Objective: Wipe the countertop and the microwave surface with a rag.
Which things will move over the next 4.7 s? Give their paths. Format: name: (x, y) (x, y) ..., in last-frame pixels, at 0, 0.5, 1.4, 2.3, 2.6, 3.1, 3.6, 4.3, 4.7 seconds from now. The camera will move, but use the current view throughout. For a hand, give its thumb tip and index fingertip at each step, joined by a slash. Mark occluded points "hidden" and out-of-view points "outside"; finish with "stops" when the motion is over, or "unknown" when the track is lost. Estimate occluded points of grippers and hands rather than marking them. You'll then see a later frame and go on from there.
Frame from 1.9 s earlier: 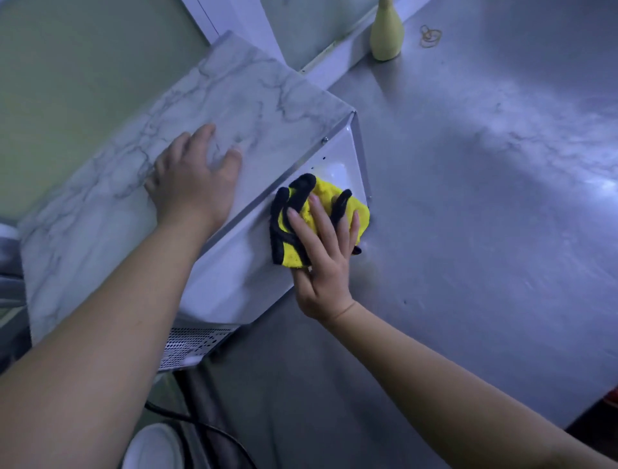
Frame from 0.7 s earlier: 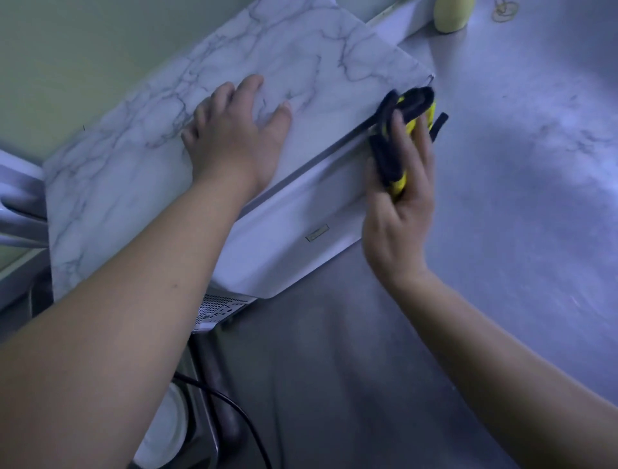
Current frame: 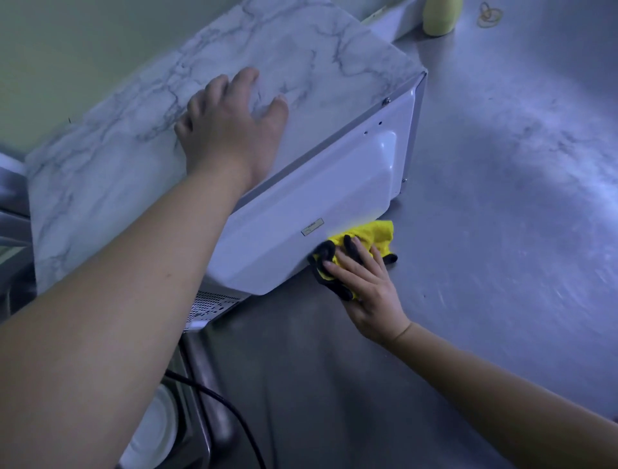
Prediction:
yellow and black rag: (351, 251) (368, 299) (298, 297) (356, 142) (336, 184) (226, 294) (337, 357) (257, 278) (279, 318)
left hand: (276, 96)/(255, 72) (278, 95)/(256, 70) (275, 98)/(255, 74) (153, 185)/(147, 153) (152, 187)/(141, 150) (153, 192)/(151, 161) (153, 190)/(148, 155) stops
right hand: (348, 288)/(328, 257) (370, 292)/(363, 274) (329, 263)/(304, 266) (331, 188)/(343, 92) (304, 211)/(309, 145) (202, 318)/(207, 272) (328, 331)/(330, 324) (237, 312)/(220, 276) (267, 338)/(250, 318)

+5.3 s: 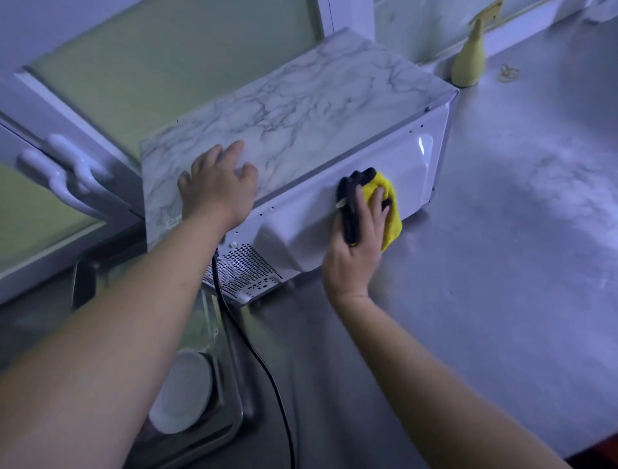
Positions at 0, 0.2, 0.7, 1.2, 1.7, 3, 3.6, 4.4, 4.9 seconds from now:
yellow and black rag: (369, 206) (317, 244) (392, 309) (344, 248) (379, 310) (385, 195) (284, 260) (282, 318) (248, 252)
right hand: (339, 222)/(355, 193) (292, 263)/(303, 230) (403, 289)/(397, 283) (324, 254)/(350, 233) (395, 289)/(388, 283) (351, 210)/(365, 175) (250, 283)/(255, 253) (288, 310)/(289, 284) (248, 284)/(247, 246)

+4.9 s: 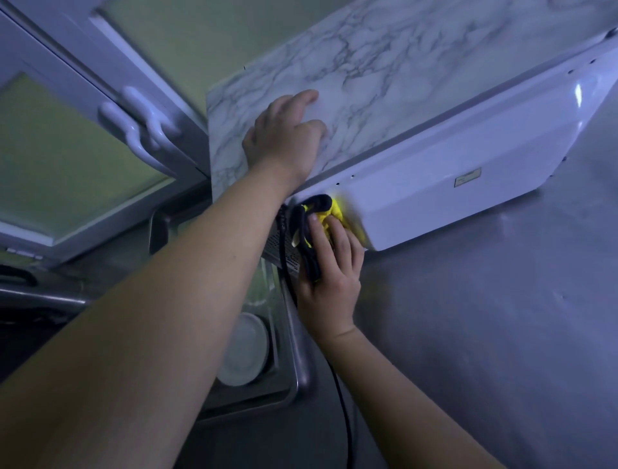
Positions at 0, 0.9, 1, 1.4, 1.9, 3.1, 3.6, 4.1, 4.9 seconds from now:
yellow and black rag: (317, 224) (478, 349) (512, 368) outside outside outside (500, 436) (292, 410) (251, 254)
left hand: (319, 124)/(316, 90) (303, 112)/(313, 95) (291, 147)/(301, 117) outside/(392, 435) outside outside/(589, 435) outside/(458, 402) (305, 390)/(274, 379) (266, 243)/(236, 253)
right hand: (314, 259)/(316, 217) (485, 338)/(472, 319) (531, 343)/(518, 322) outside/(405, 456) outside outside/(588, 401) (473, 416)/(513, 414) (344, 266)/(327, 244) (300, 123)/(324, 96)

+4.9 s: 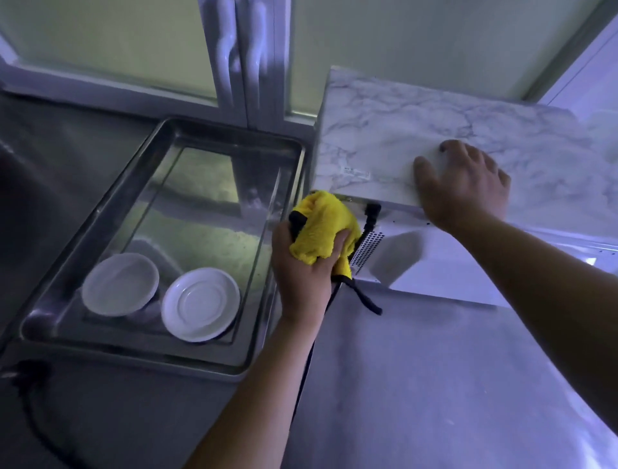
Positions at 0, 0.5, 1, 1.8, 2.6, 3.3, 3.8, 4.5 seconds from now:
yellow and black rag: (323, 232) (309, 292) (296, 314) (385, 262) (348, 298) (377, 315) (385, 379) (389, 313)
left hand: (342, 230)/(310, 222) (322, 284)/(302, 280) (304, 313)/(280, 294) (395, 258)/(383, 241) (347, 281)/(343, 286) (382, 317)/(372, 293) (387, 375)/(383, 355) (368, 304)/(363, 286)
right hand: (423, 157)/(442, 149) (423, 155)/(443, 146) (425, 157)/(442, 148) (433, 159)/(441, 148) (433, 159)/(439, 149) (436, 159)/(441, 147) (440, 161)/(445, 154) (510, 415)/(500, 406)

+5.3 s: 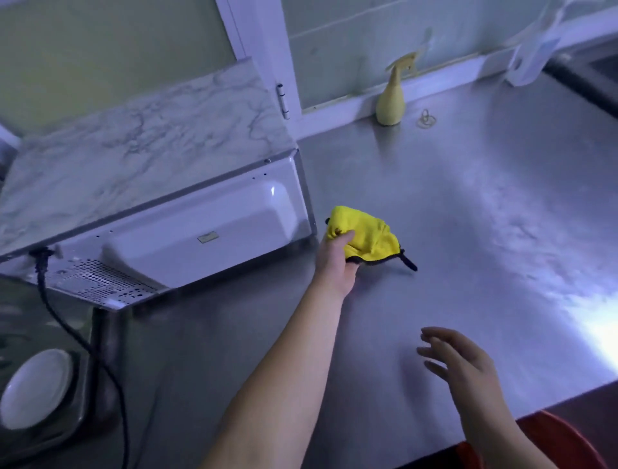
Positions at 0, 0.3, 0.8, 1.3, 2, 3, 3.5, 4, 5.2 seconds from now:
yellow and black rag: (363, 236) (375, 282) (313, 195) (294, 178) (321, 275) (420, 324) stops
white microwave with marble-patterned top: (164, 189) (164, 189) (164, 189) (164, 189) (164, 189) (164, 189) (174, 187) (177, 192) (190, 308)
left hand: (357, 234)/(354, 222) (387, 275)/(378, 250) (236, 217)/(216, 173) (229, 226)/(184, 162) (228, 232)/(186, 165) (191, 204)/(119, 176) (139, 178)/(139, 250) (128, 175)/(147, 258) (61, 293)/(58, 277)
right hand: (434, 344)/(422, 334) (359, 327)/(379, 264) (310, 218)/(311, 208) (297, 195)/(298, 172) (317, 276)/(322, 271) (278, 142)/(275, 137) (205, 83)/(227, 77) (210, 79)/(231, 75) (275, 276)/(319, 261)

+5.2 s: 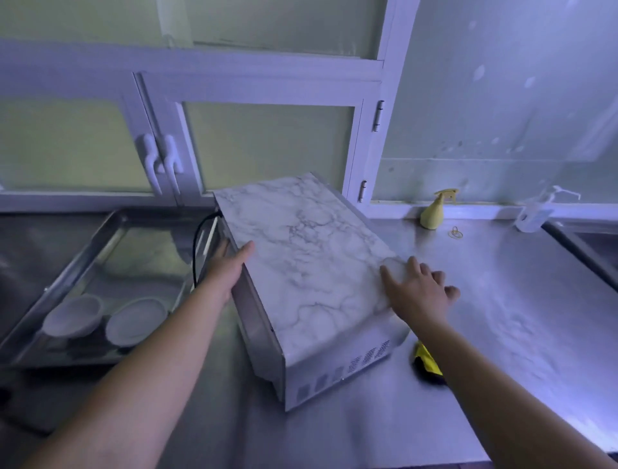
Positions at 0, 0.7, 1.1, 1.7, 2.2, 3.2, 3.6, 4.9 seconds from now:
yellow and black rag: (429, 363) (429, 363) (429, 363) (429, 363) (429, 363) (452, 354) (444, 371) (366, 434)
white microwave with marble-patterned top: (309, 280) (305, 286) (290, 288) (307, 263) (314, 249) (307, 246) stops
left hand: (254, 241)/(237, 236) (277, 364)/(241, 316) (223, 379)/(204, 318) (243, 334)/(225, 283) (258, 298)/(248, 262) (445, 368)/(417, 314) (414, 369)/(428, 368) (360, 398)/(385, 366)
right hand: (386, 266)/(404, 271) (394, 298)/(406, 284) (377, 331)/(392, 313) (370, 290)/(399, 287) (379, 271)/(394, 261) (460, 331)/(457, 329) (468, 335)/(468, 343) outside/(371, 383)

